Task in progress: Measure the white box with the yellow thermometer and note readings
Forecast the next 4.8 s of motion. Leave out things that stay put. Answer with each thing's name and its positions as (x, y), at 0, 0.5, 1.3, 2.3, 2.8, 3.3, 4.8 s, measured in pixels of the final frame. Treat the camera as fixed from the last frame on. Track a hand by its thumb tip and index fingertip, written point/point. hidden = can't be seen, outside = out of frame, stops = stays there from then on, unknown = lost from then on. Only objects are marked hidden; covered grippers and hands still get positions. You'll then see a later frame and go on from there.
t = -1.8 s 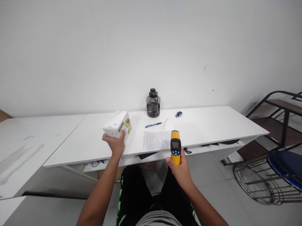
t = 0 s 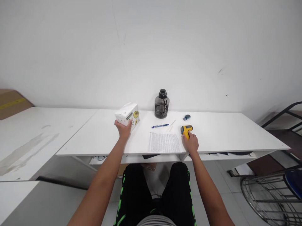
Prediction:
blue ballpoint pen: (160, 126) (160, 126) (173, 113) (164, 129) stops
left hand: (131, 121)/(118, 119) (131, 116)/(116, 116) (155, 121)/(150, 118) stops
right hand: (184, 135)/(189, 132) (186, 132)/(191, 130) (171, 119)/(170, 120) (156, 128)/(159, 133) (156, 128)/(160, 133) (156, 128)/(160, 133) (158, 124)/(159, 126)

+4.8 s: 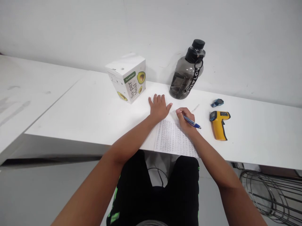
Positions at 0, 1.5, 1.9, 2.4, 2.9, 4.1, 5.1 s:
white Super Meal box with avocado print: (127, 78) (127, 78) (127, 78) (127, 78) (127, 78) (126, 80) (130, 112)
yellow infrared thermometer: (219, 123) (219, 123) (219, 123) (219, 123) (219, 123) (219, 117) (229, 154)
blue ballpoint pen: (190, 121) (178, 108) (177, 109) (176, 108) (176, 109) (176, 115) (176, 115)
left hand: (171, 103)/(164, 95) (169, 102)/(165, 98) (167, 102)/(165, 99) (167, 100)/(165, 98) (168, 103)/(164, 98) (126, 85)/(111, 75) (120, 119)/(111, 112)
right hand: (177, 110)/(176, 112) (181, 111)/(181, 107) (182, 110)/(180, 109) (182, 111)/(180, 107) (179, 111)/(179, 108) (207, 119)/(217, 113) (228, 167)/(205, 146)

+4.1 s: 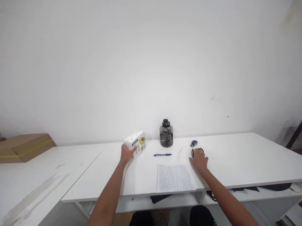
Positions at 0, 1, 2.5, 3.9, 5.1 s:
white Super Meal box with avocado print: (135, 143) (138, 162) (157, 189) (136, 157) (134, 157)
yellow infrared thermometer: (197, 152) (187, 166) (183, 216) (192, 182) (189, 185)
left hand: (136, 146)/(127, 143) (134, 165)/(128, 164) (146, 195)/(144, 177) (139, 164)/(125, 162) (138, 167)/(123, 166)
right hand: (191, 156)/(196, 149) (188, 172)/(182, 169) outside/(180, 215) (186, 196)/(193, 178) (183, 200)/(196, 178)

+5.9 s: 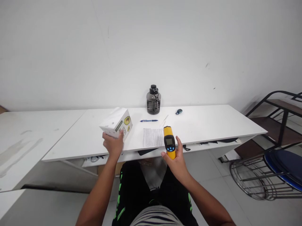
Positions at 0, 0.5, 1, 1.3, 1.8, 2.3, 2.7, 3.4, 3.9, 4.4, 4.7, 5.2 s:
white Super Meal box with avocado print: (118, 124) (117, 123) (118, 124) (118, 123) (119, 113) stops
yellow infrared thermometer: (169, 142) (171, 141) (170, 141) (176, 131) (180, 123) stops
left hand: (122, 131)/(106, 131) (122, 131)/(105, 131) (122, 132)/(106, 131) (123, 130)/(107, 130) (123, 121)/(106, 119) (150, 123)/(150, 120) (153, 121)/(152, 123) (150, 121)/(147, 117) stops
right hand: (163, 152)/(176, 137) (164, 151)/(177, 137) (162, 151)/(177, 137) (174, 137)/(182, 127) (179, 128)/(183, 123) (160, 122)/(158, 119) (155, 122)/(156, 121) (150, 124)/(155, 128) stops

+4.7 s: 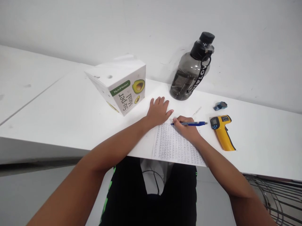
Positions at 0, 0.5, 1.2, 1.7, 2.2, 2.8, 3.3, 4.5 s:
yellow infrared thermometer: (222, 131) (222, 131) (222, 131) (222, 131) (222, 131) (222, 131) (222, 131) (228, 119)
blue ballpoint pen: (190, 124) (190, 123) (189, 124) (192, 125) (184, 118) (189, 104) (194, 98) hidden
left hand: (172, 110)/(168, 101) (171, 110)/(168, 101) (172, 110)/(168, 101) (172, 110)/(168, 102) (170, 109)/(168, 102) (169, 106)/(167, 103) (171, 107)/(168, 101) (126, 94)/(107, 88)
right hand: (173, 119)/(177, 127) (173, 119)/(178, 127) (174, 118)/(179, 127) (177, 116)/(178, 124) (183, 115)/(182, 107) (185, 115)/(185, 109) (183, 113)/(185, 107) (222, 127)/(222, 119)

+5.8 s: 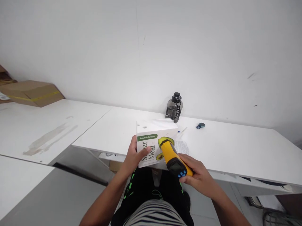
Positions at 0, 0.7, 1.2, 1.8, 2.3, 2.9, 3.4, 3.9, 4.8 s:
white Super Meal box with avocado print: (155, 143) (155, 143) (155, 144) (138, 120) (138, 120) (139, 119) (139, 119) (138, 119) (138, 121)
yellow infrared thermometer: (174, 159) (176, 163) (177, 162) (187, 146) (186, 144) (190, 139) (197, 134) (199, 137) (199, 137)
blue ballpoint pen: (179, 131) (179, 131) (179, 131) (179, 131) (179, 131) (179, 131) (179, 131) (170, 126) (162, 116)
left hand: (150, 147)/(145, 137) (150, 151)/(143, 137) (151, 148)/(144, 138) (142, 125)/(130, 122) (142, 125)/(131, 122) (142, 126)/(131, 123) (142, 126)/(131, 122) (142, 127)/(128, 122) (168, 129)/(166, 123)
right hand: (179, 181)/(174, 155) (184, 190)/(180, 155) (182, 186)/(179, 155) (185, 152)/(184, 144) (183, 151)/(184, 142) (186, 144)/(192, 139) (195, 139)/(200, 137) (178, 131)/(178, 129) (182, 127)/(175, 129)

